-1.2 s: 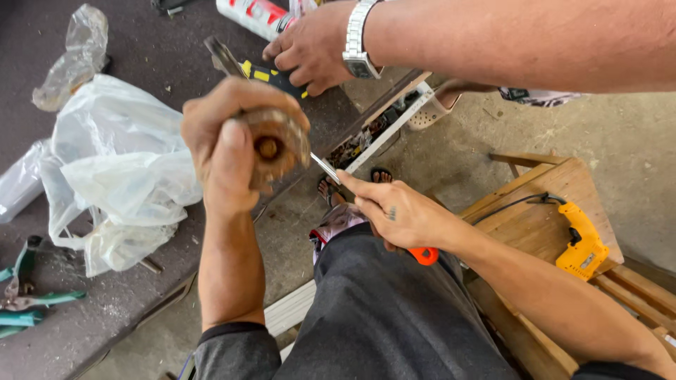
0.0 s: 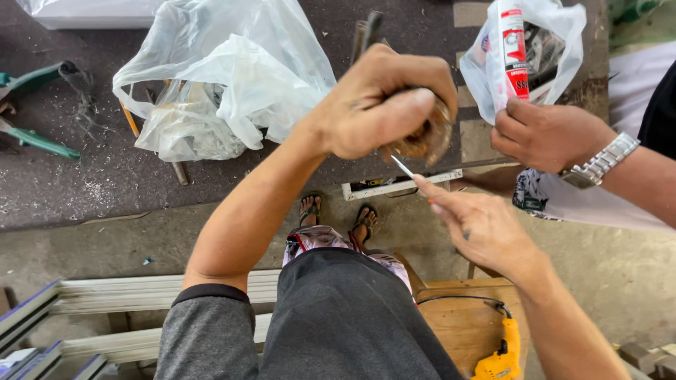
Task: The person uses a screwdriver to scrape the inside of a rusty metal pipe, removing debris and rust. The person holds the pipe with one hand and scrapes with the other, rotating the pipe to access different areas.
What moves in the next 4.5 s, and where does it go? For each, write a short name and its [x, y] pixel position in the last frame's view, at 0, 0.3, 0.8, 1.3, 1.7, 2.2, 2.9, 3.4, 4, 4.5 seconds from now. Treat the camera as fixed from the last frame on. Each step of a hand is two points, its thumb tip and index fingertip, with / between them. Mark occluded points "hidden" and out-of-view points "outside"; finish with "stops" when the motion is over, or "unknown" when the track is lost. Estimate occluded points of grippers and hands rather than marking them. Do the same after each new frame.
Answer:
rusty metal pipe: [401, 106] [394, 113] [355, 122] [348, 121] [346, 147] [312, 130] [302, 138] [307, 153] [312, 159] [317, 156]
orange and black screwdriver: [441, 203] [474, 195] [447, 199] [431, 202] [420, 204] [406, 206] [409, 185] [422, 163] [416, 170] [408, 182]
left hand: [424, 106]/[437, 118] [419, 118]/[431, 131] [361, 130]/[386, 144] [355, 128]/[387, 146] [353, 186]/[378, 191] [280, 148]/[331, 160] [238, 153]/[297, 164] [255, 180]/[304, 183] [258, 188]/[305, 190] [257, 177]/[304, 181]
right hand: [437, 209]/[419, 178] [459, 192]/[449, 182] [418, 192]/[406, 178] [418, 196]/[413, 190] [429, 193]/[401, 164] [389, 202]/[374, 172] [396, 188]/[371, 165] [410, 174]/[381, 155] [403, 183]/[377, 159] [392, 190]/[368, 165]

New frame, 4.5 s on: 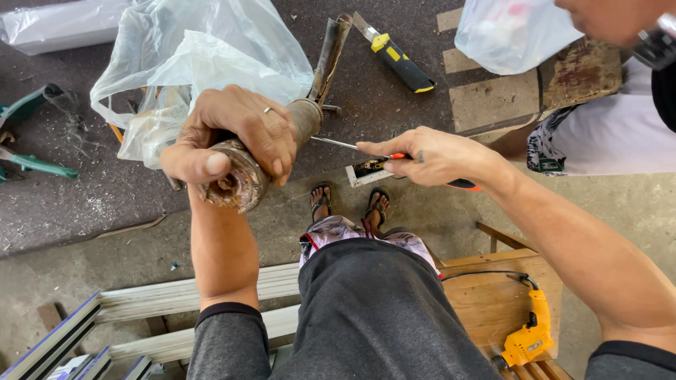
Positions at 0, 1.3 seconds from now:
left hand: [209, 170]/[268, 169] [219, 149]/[276, 152]

